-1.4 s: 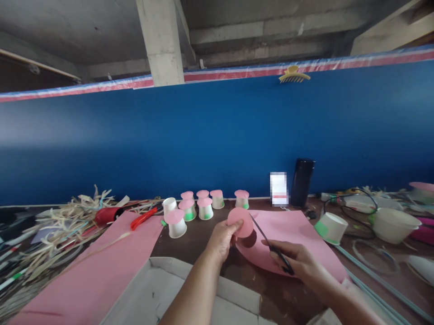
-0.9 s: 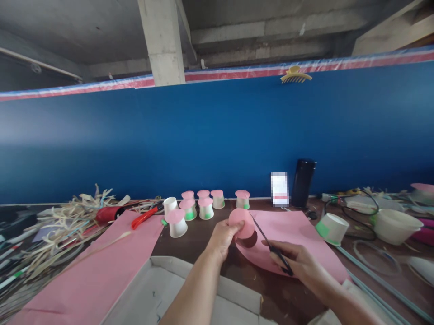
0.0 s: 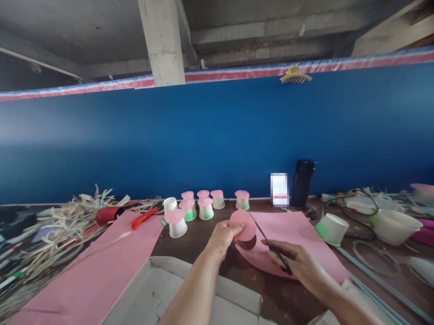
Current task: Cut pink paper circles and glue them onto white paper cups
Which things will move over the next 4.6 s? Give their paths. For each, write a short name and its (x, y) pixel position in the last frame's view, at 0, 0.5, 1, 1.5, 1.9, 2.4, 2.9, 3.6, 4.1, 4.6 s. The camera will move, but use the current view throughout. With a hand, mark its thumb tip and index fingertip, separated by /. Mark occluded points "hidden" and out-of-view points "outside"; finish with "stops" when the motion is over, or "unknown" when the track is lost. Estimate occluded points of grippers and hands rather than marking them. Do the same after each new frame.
pink paper circle: (243, 225) (242, 225) (244, 227) (242, 226) (241, 223) (244, 227) (243, 226) (242, 226) (240, 225) (228, 212)
black-handled scissors: (269, 245) (270, 245) (270, 245) (271, 245) (271, 245) (270, 245) (270, 245) (270, 245) (274, 241) (275, 238)
left hand: (246, 223)/(246, 225) (246, 223)/(245, 228) (247, 225)/(246, 229) (244, 223)/(245, 227) (244, 221)/(243, 227) (248, 225)/(246, 230) (247, 224)/(247, 229) (245, 224)/(245, 228) (243, 222)/(242, 224) (228, 214)/(224, 215)
right hand: (269, 251)/(261, 241) (269, 252)/(261, 241) (270, 251)/(261, 241) (271, 252)/(262, 242) (271, 251)/(262, 241) (271, 251)/(262, 240) (271, 250)/(262, 240) (271, 251)/(262, 240) (273, 246)/(265, 235) (273, 242)/(267, 234)

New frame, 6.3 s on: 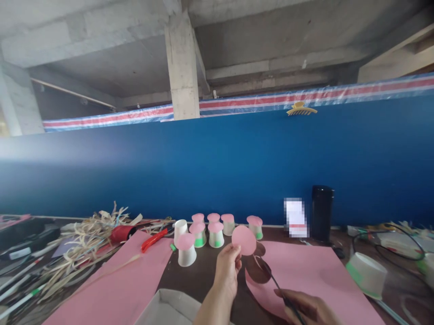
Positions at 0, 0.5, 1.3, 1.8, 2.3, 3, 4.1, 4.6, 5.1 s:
pink paper circle: (243, 240) (246, 241) (259, 251) (259, 250) (260, 250) (261, 250) (258, 252) stops
left hand: (240, 245)/(239, 248) (242, 245)/(241, 251) (254, 252)/(251, 261) stops

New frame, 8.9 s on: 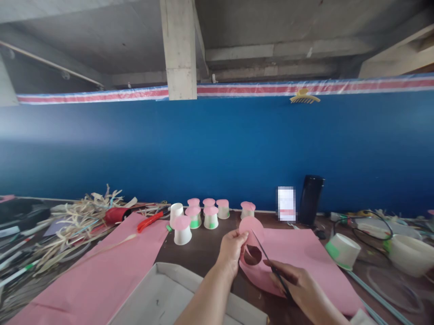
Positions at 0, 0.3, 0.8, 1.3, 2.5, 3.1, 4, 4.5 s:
pink paper circle: (252, 231) (252, 231) (252, 231) (252, 231) (260, 240) (267, 256) (264, 262) (266, 264)
black-handled scissors: (272, 266) (272, 266) (272, 266) (272, 266) (287, 262) stops
pink paper sheet with round cutouts: (300, 257) (300, 257) (300, 257) (300, 257) (300, 257) (297, 261) (293, 258) (285, 258)
left hand: (250, 230)/(246, 240) (250, 230)/(246, 240) (250, 230)/(246, 241) (248, 230)/(244, 241) (257, 237)/(252, 246) (267, 252)/(261, 256) (261, 257)/(257, 262) (261, 259)/(257, 263)
right hand: (270, 271)/(262, 259) (270, 272)/(263, 259) (270, 271)/(262, 259) (270, 273)/(263, 263) (291, 275)/(288, 272) (327, 259)/(335, 249) (318, 246)/(307, 247) (310, 250)/(305, 246)

